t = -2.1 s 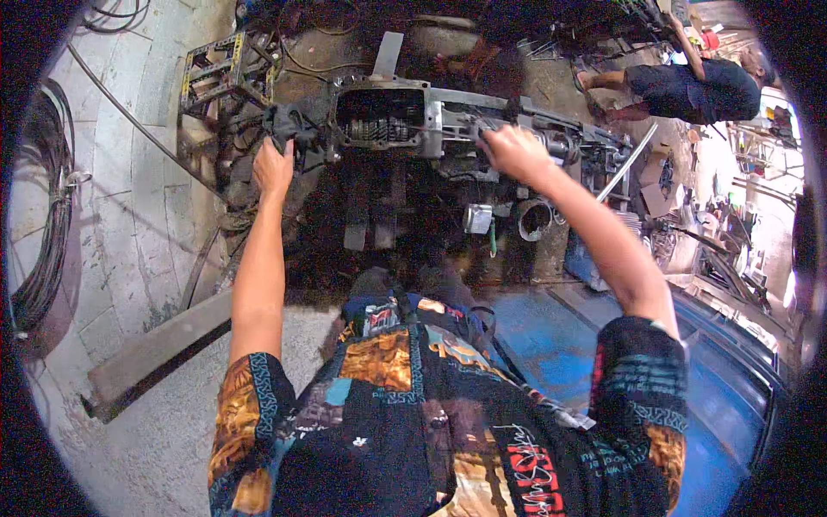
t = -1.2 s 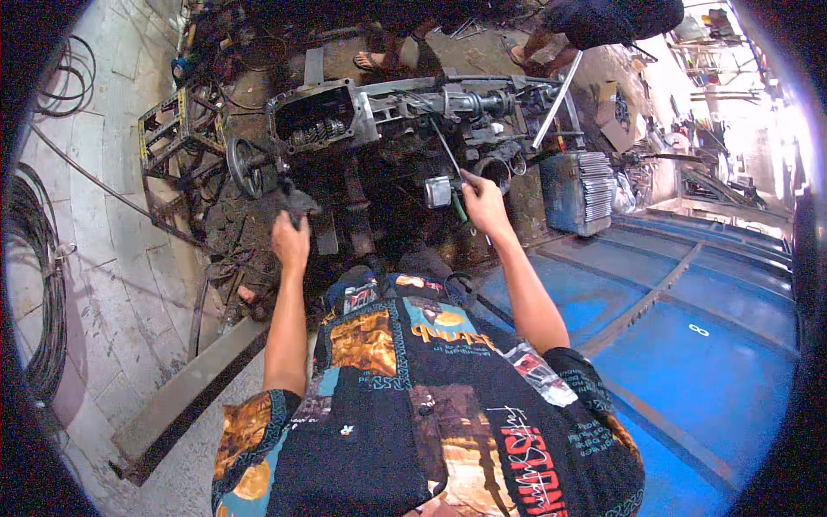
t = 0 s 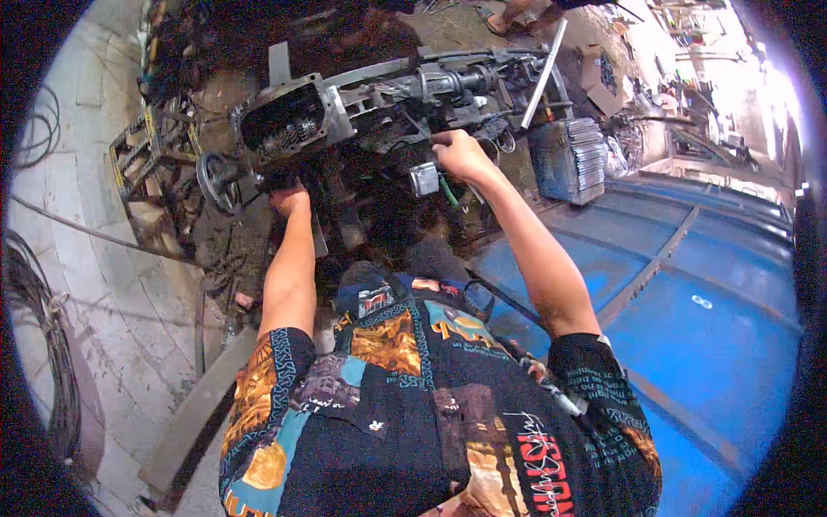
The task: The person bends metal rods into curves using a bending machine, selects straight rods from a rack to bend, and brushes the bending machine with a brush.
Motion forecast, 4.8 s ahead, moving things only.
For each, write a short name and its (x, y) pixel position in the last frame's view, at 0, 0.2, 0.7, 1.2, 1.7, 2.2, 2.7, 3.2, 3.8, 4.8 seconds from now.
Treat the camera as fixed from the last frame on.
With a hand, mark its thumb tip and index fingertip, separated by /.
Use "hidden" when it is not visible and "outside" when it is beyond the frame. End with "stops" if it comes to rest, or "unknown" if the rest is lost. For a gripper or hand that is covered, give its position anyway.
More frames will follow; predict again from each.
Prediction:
thin metal gear lever: (445, 158) (463, 151) (437, 158) stops
long shiny steel handle bar: (544, 74) (544, 74) (544, 74) (523, 70) (521, 67) (519, 65) (518, 65) (517, 64) (518, 66) (523, 69)
left hand: (287, 175)/(276, 173) (296, 181)/(276, 191) (377, 193)/(360, 193) (433, 198)/(414, 201) (437, 180)/(432, 178) (435, 183)/(423, 181) (436, 187)/(420, 184) (434, 188)/(417, 187) (437, 186)/(422, 184) (438, 182)/(428, 183)
right hand: (435, 147)/(435, 139) (464, 138)/(455, 149) (535, 88)/(533, 80) (515, 59)/(509, 53) (514, 55)/(507, 48) (510, 55)/(502, 50) (508, 55)/(501, 51) (507, 57)/(499, 52) (511, 56)/(502, 51) (516, 56)/(509, 53)

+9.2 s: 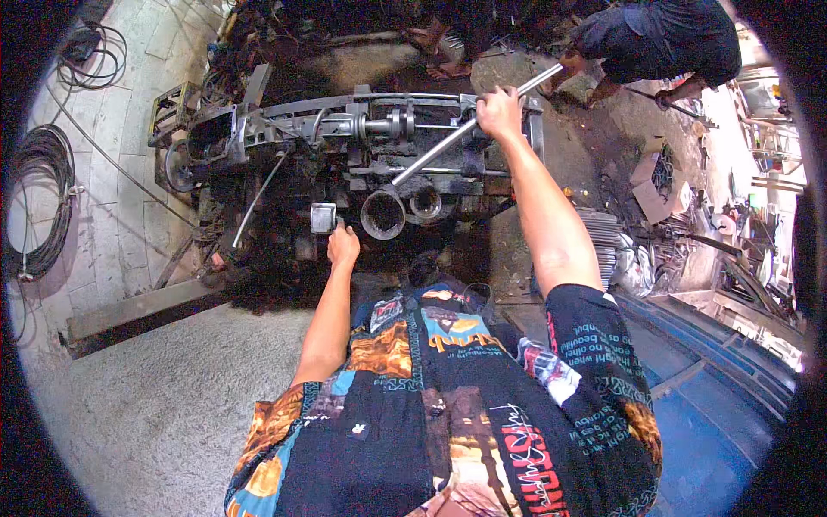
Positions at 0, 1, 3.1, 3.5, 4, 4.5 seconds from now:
green switch handle: (340, 224) (340, 223) hidden (358, 237) stops
left hand: (350, 226)/(342, 224) (349, 227)/(341, 222) (443, 155)/(420, 159) (453, 159)/(422, 171) (435, 173)/(421, 176) (440, 177)/(431, 179)
right hand: (481, 104)/(483, 102) (487, 101)/(488, 101) (544, 107)/(535, 106) (535, 74)/(528, 77) (546, 63)/(546, 77) (539, 66)/(547, 75)

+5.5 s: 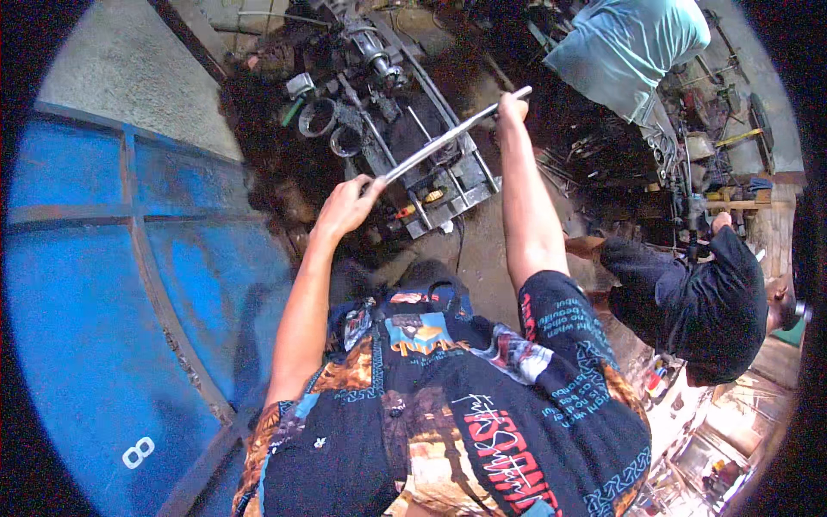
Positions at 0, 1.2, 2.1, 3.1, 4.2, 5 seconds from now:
long shiny steel handle bar: (446, 137) (443, 121) (442, 113) stops
short steel rod: hidden hidden hidden (471, 243) (412, 170) (495, 66)
left hand: (373, 185)/(362, 191) (303, 86)/(318, 103) (358, 103)/(361, 88) (335, 119)/(336, 104) (319, 143)/(317, 131) (328, 36)/(354, 43)
right hand: (492, 91)/(497, 100) (447, 150)/(458, 145) (451, 190)/(453, 186) (472, 252)/(478, 245) (405, 181)/(410, 183) (488, 72)/(490, 63)

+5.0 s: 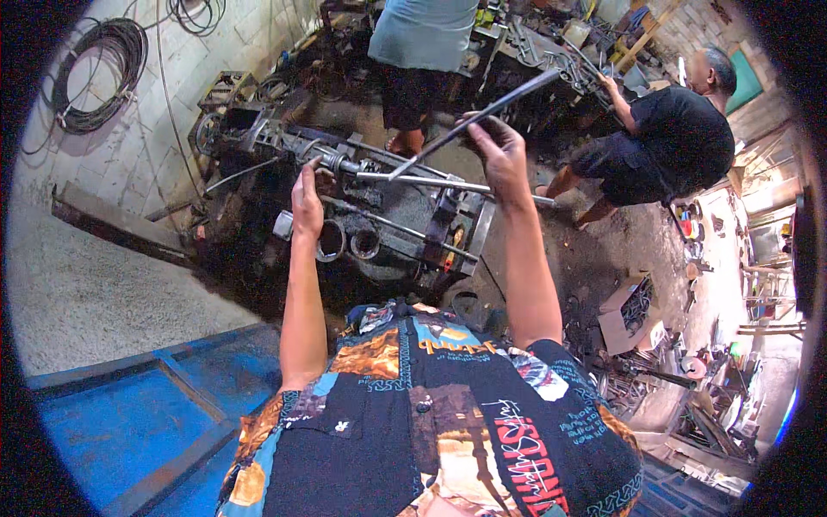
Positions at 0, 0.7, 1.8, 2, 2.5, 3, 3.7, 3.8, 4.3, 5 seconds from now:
short steel rod: (472, 120) (507, 121) (476, 146) (473, 145) (489, 157) (568, 232) (595, 350) (580, 359) (486, 376) (468, 396)
left hand: (304, 166)/(323, 160) (323, 119)/(345, 95) (306, 132)/(332, 112) (289, 140)/(318, 118) (321, 142)/(347, 126) (483, 154)/(496, 148) (596, 305)/(603, 298) (585, 321)/(594, 314) (515, 348)/(526, 342) (493, 359)/(505, 354)
right hand: (471, 128)/(465, 119) (519, 130)/(517, 123) (485, 143)/(479, 129) (467, 141)/(465, 129) (477, 154)/(478, 144) (553, 223)/(553, 222) (575, 342)/(578, 346) (561, 351)/(563, 356) (484, 371)/(482, 379) (464, 391)/(463, 398)

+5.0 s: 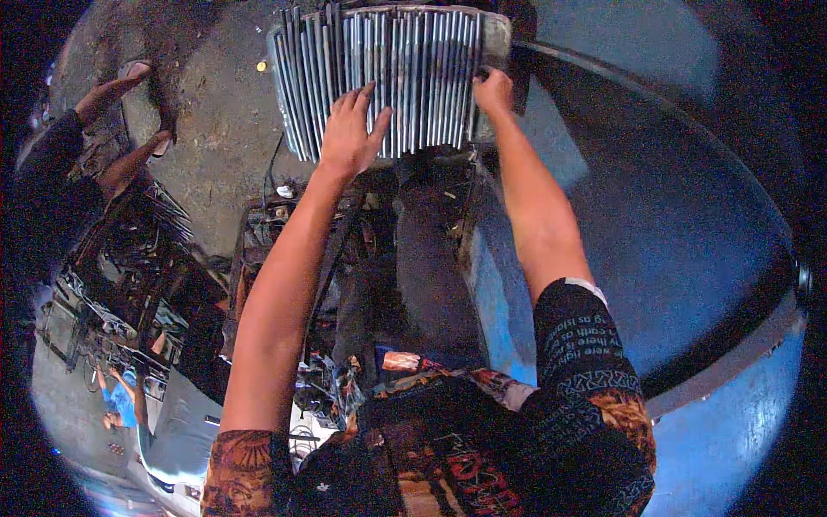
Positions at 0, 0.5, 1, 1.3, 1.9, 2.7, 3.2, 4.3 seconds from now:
short steel rod: hidden hidden hidden hidden hidden hidden (355, 85) (368, 96)
left hand: (385, 113)/(368, 83) (376, 131)/(356, 107) (350, 144)/(330, 125) (329, 154)/(310, 135) (322, 181)/(302, 165) (329, 183)/(310, 170) (329, 183)/(312, 168) (365, 167)/(371, 169)
right hand: (469, 78)/(482, 71) (473, 86)/(482, 80) (455, 80)/(459, 74) (360, 63)/(363, 50) (346, 55)/(349, 20) (374, 8)/outside (359, 29)/(356, 1) (363, 64)/(357, 31)

